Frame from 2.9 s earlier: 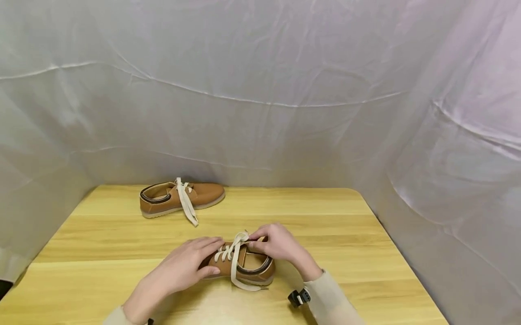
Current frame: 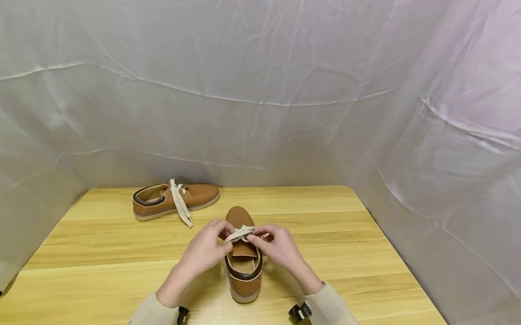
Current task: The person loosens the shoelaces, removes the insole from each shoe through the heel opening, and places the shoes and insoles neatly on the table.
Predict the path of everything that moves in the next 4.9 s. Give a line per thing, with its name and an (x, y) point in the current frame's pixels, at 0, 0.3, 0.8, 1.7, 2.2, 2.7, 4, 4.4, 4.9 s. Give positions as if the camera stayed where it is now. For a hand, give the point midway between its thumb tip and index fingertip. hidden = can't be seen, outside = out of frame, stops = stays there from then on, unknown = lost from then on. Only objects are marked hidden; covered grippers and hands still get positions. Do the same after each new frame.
cream shoelace: (241, 233) (240, 233) (236, 232) (234, 227) (239, 228) (239, 232) (250, 223) (262, 217) (269, 220)
left hand: (234, 239) (234, 236) (229, 227) (222, 223) (220, 224) (226, 227) stops
right hand: (252, 238) (249, 240) (246, 244) (253, 240) (262, 229) (250, 239) (280, 213) (306, 199) (333, 188)

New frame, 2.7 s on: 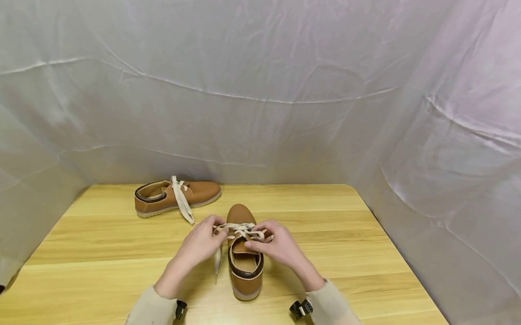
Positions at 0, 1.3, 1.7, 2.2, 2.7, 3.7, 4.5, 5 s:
cream shoelace: (242, 230) (253, 222) (265, 216) (272, 219) (268, 228) (247, 229) stops
left hand: (228, 225) (231, 223) (231, 225) (229, 223) (230, 224) (237, 223) (233, 244) (220, 245)
right hand: (251, 237) (282, 212) (308, 198) (335, 187) (327, 192) (266, 233) (263, 240) (273, 237)

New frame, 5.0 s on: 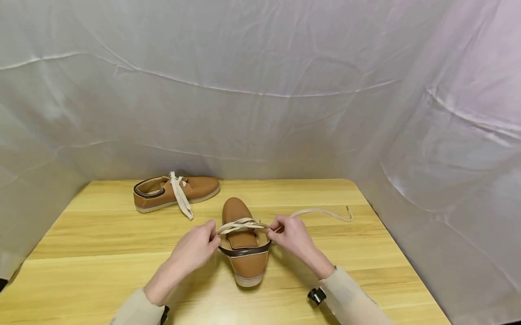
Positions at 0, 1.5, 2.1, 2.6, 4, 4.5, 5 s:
brown leather shoe: (243, 241) (235, 251) stops
tan insole: (246, 249) (246, 249) (246, 249) (247, 240) stops
left hand: (218, 241) (221, 250) (221, 251) (221, 250) stops
right hand: (271, 233) (243, 225) (256, 235) stops

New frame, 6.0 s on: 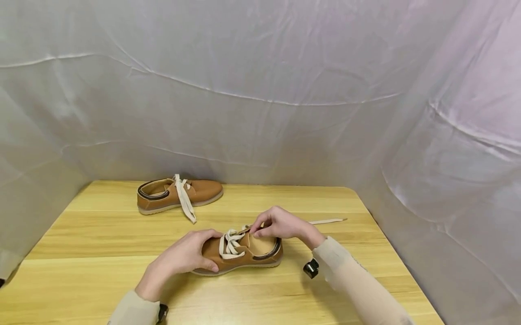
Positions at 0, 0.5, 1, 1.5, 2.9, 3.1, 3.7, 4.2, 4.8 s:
tan insole: (260, 245) (261, 242) (264, 244) (260, 243) (260, 243) (262, 242) (267, 242) (271, 241) (277, 241)
right hand: (254, 235) (255, 232) (266, 234) (264, 245) (272, 247) (276, 246) (288, 243) (297, 243) (308, 242)

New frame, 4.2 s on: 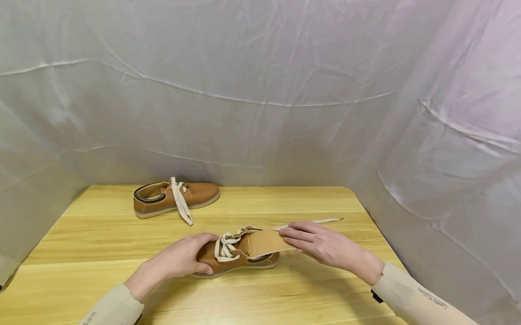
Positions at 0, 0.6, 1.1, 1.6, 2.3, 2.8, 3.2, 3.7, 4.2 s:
tan insole: (265, 242) (272, 241) (279, 240) (289, 239) (313, 211) (337, 197) (347, 199) (348, 203) (349, 205)
right hand: (291, 244) (303, 242) (314, 242) (324, 242) (341, 221) (355, 210) (362, 211) (358, 217) (354, 223)

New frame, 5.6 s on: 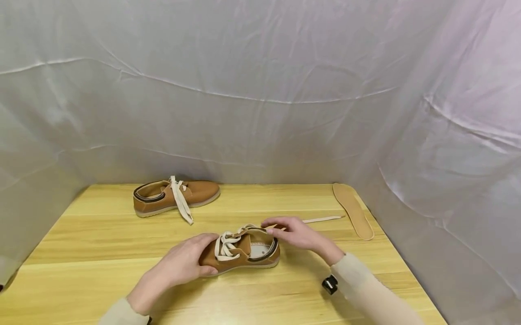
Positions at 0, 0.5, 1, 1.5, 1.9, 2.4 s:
brown leather shoe: (236, 254) (240, 249) (259, 229) (285, 217) (295, 213) hidden
left hand: (220, 253) (223, 243) (243, 219) (281, 212) (292, 208) unknown
right hand: (267, 227) (264, 231) (288, 223) (310, 217) (316, 215) unknown

